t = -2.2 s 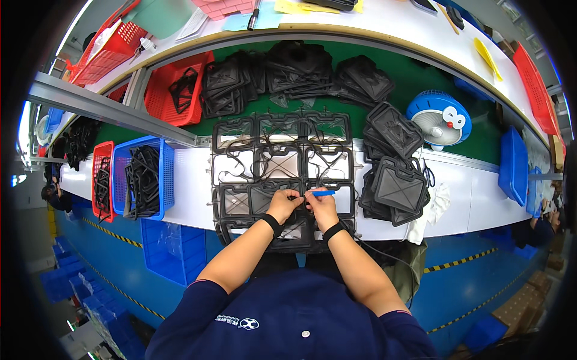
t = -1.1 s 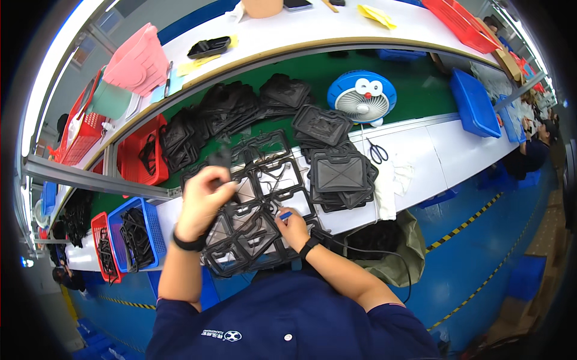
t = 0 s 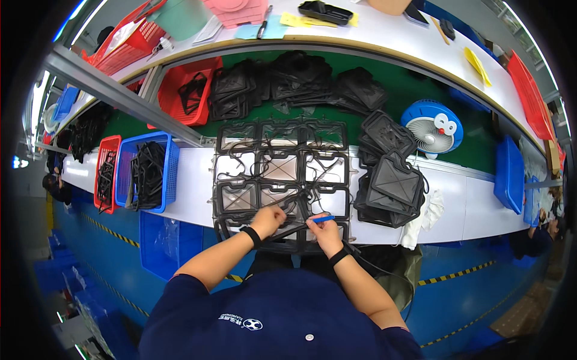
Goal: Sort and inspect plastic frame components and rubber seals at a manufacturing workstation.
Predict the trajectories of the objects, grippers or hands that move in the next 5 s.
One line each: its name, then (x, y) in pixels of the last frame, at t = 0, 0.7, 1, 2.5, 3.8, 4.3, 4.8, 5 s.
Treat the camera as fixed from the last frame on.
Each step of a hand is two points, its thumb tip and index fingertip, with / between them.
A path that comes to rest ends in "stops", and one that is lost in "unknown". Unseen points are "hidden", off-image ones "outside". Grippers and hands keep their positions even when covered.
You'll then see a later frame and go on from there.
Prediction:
blue trimming tool: (323, 219) (327, 209) (328, 212) (298, 198) (299, 211) (290, 184) (286, 181) (284, 186)
bunch of black mesh frames: (278, 209) (292, 224) (292, 226) (263, 220) (159, 232) (257, 202) (259, 204) (253, 204)
black rubber trim web: (293, 184) (288, 188) (287, 189) (275, 186) (270, 186) (277, 178) (276, 177) (272, 178)
left hand: (284, 217)/(283, 217) (310, 220)/(308, 220) (312, 222)/(309, 220) (276, 217)/(273, 207) (145, 229)/(140, 212) (266, 206)/(269, 201) (277, 205)/(274, 197) (269, 205)/(265, 200)
right hand: (308, 222)/(309, 222) (311, 210)/(313, 210) (313, 213)/(315, 213) (283, 203)/(285, 204) (288, 216)/(292, 216) (276, 190)/(280, 189) (274, 185)/(277, 186) (270, 191)/(272, 192)

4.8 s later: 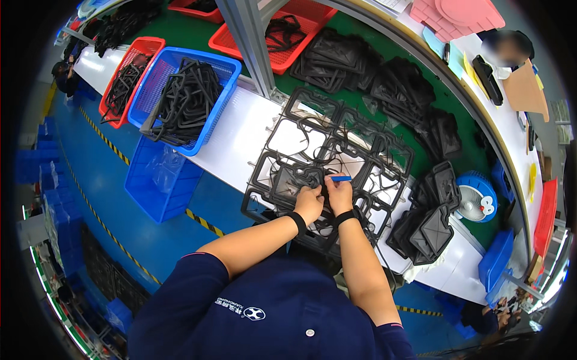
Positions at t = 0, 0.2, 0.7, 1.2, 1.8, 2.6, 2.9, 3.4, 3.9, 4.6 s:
blue trimming tool: (340, 178) (340, 183) (340, 191) (337, 195) (365, 236) (383, 331) outside (415, 350) (378, 272) (377, 256)
bunch of black mesh frames: (296, 184) (291, 182) (290, 183) (291, 184) (234, 165) (430, 221) (434, 227) stops
black rubber trim web: (332, 169) (330, 170) (331, 173) (333, 175) (359, 193) (384, 304) (406, 340) (401, 325) hidden hidden
left hand: (322, 197)/(320, 187) (316, 195)/(311, 187) (318, 198)/(310, 197) (318, 202)/(310, 200) (216, 171)/(237, 135) (435, 244)/(447, 232) (420, 246)/(414, 242) (330, 235)/(332, 229) (351, 245)/(348, 239) (359, 254)/(355, 253)
right hand: (327, 176)/(329, 177) (323, 182)/(324, 183) (322, 189)/(323, 189) (321, 192)/(323, 195) (358, 234)/(360, 235) (376, 329)/(377, 326) outside (416, 342)/(415, 341) (370, 267)/(369, 264) (369, 251)/(368, 250)

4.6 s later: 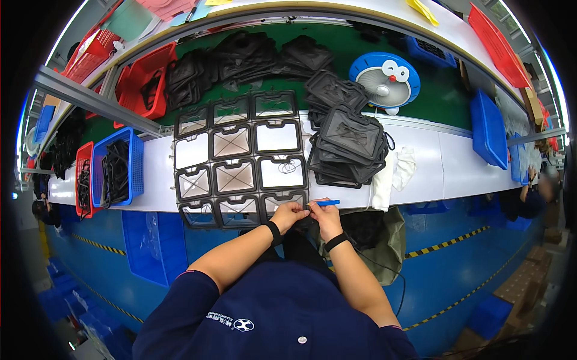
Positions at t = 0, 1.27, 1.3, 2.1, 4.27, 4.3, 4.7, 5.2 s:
blue trimming tool: (326, 203) (305, 218) (307, 218) (318, 190) (303, 161) (303, 158) (303, 154) (296, 157)
molded sheet of black frames: (236, 162) (233, 163) (233, 163) (231, 166) (224, 160) stops
bunch of black mesh frames: (284, 207) (176, 175) (209, 170) (272, 191) (258, 156) stops
left hand: (308, 212)/(305, 213) (194, 193)/(201, 167) (226, 183)/(230, 163) (296, 195)/(297, 195) (282, 163)/(280, 159) (280, 162)/(278, 158) (281, 160)/(276, 158) (275, 161)/(268, 159)
right hand: (312, 202)/(313, 203) (294, 222)/(297, 223) (293, 222)/(296, 224) (302, 188)/(301, 188) (286, 163)/(285, 161) (285, 158)/(284, 156) (287, 151)/(285, 151) (281, 156)/(284, 157)

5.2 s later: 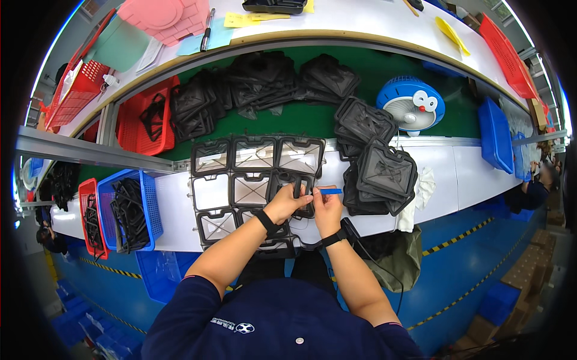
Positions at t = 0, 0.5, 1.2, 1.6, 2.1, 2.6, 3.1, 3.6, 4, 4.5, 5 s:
blue trimming tool: (330, 191) (323, 199) (335, 183) (336, 177) (327, 173) (319, 154) (307, 153) (305, 153) (300, 154) (316, 139) (280, 146)
bunch of black mesh frames: (289, 191) (193, 159) (286, 161) (282, 167) (279, 165) (225, 166) (191, 165) (247, 158) (245, 158) (151, 167) (226, 156)
left hand: (311, 198)/(303, 196) (201, 157)/(214, 139) (312, 175)/(308, 175) (313, 176)/(312, 174) (308, 177)/(305, 174) (225, 164)/(232, 167) (220, 160)/(223, 154) (283, 160)/(281, 161) (278, 160)/(275, 159) (146, 172)/(146, 169) (257, 152)/(251, 153)
right hand: (315, 191)/(317, 191) (316, 198)/(319, 198) (319, 177)/(321, 176) (319, 169)/(321, 170) (313, 169)/(316, 171) (311, 154)/(315, 154) (295, 151)/(300, 150) (289, 151)/(291, 152) (287, 153)/(290, 155) (310, 138)/(314, 137) (265, 146)/(267, 148)

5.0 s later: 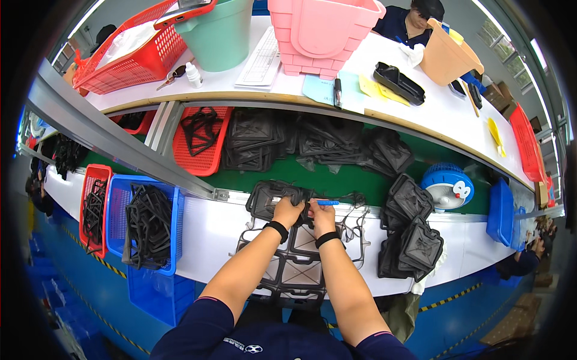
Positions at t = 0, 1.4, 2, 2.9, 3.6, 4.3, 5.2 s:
blue trimming tool: (326, 202) (350, 210) (354, 242) (357, 245) (343, 266) (350, 264) (340, 258)
bunch of black mesh frames: (273, 200) (204, 203) (257, 184) (258, 186) hidden hidden hidden
single black mesh frame: (307, 239) (307, 239) (307, 239) (329, 241) (254, 182) stops
bunch of black mesh frames: hidden hidden hidden hidden (305, 260) (308, 259) (243, 244)
left hand: (303, 202)/(294, 202) (230, 198)/(230, 193) (264, 188)/(254, 183) (331, 243)/(328, 241) (260, 188)/(253, 176) (329, 267)/(329, 265) (267, 242)/(270, 241)
right hand: (312, 199)/(312, 201) (341, 210)/(344, 209) (341, 238)/(340, 238) (348, 242)/(349, 244) (330, 264)/(332, 263) (337, 262)/(337, 262) (332, 254)/(335, 252)

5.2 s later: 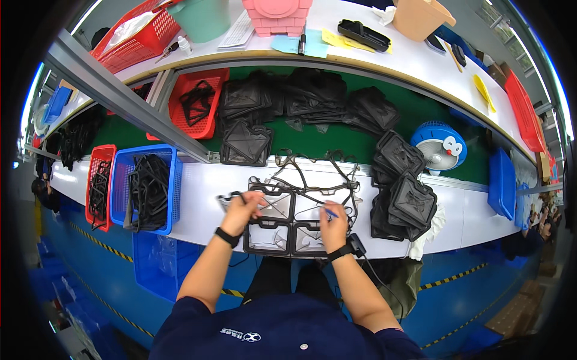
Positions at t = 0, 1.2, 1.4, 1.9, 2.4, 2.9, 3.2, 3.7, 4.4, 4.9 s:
blue trimming tool: (331, 214) (317, 195) (329, 191) (348, 233) (345, 232) (340, 232) (353, 234) (347, 222) (354, 232) (354, 232)
molded sheet of black frames: (299, 205) (306, 202) (305, 200) (302, 202) (303, 200) (305, 199) (315, 198) stops
bunch of black mesh frames: (236, 202) (237, 197) (164, 200) (295, 225) (295, 228) (299, 230) (230, 213) (283, 228) (300, 230) (302, 232)
left hand: (258, 197)/(261, 197) (226, 196)/(224, 193) (158, 203)/(160, 188) (326, 235)/(318, 237) (327, 236)/(320, 235) (325, 236)/(321, 236) (207, 207)/(209, 206) (311, 233)/(306, 231) (337, 236)/(332, 236) (335, 239)/(332, 238)
right hand: (322, 210)/(325, 208) (309, 195)/(312, 196) (318, 190)/(321, 190) (336, 231)/(336, 230) (333, 229)/(332, 230) (333, 231)/(335, 233) (349, 233)/(350, 233) (334, 222)/(337, 222) (337, 231)/(338, 231) (339, 232)/(340, 232)

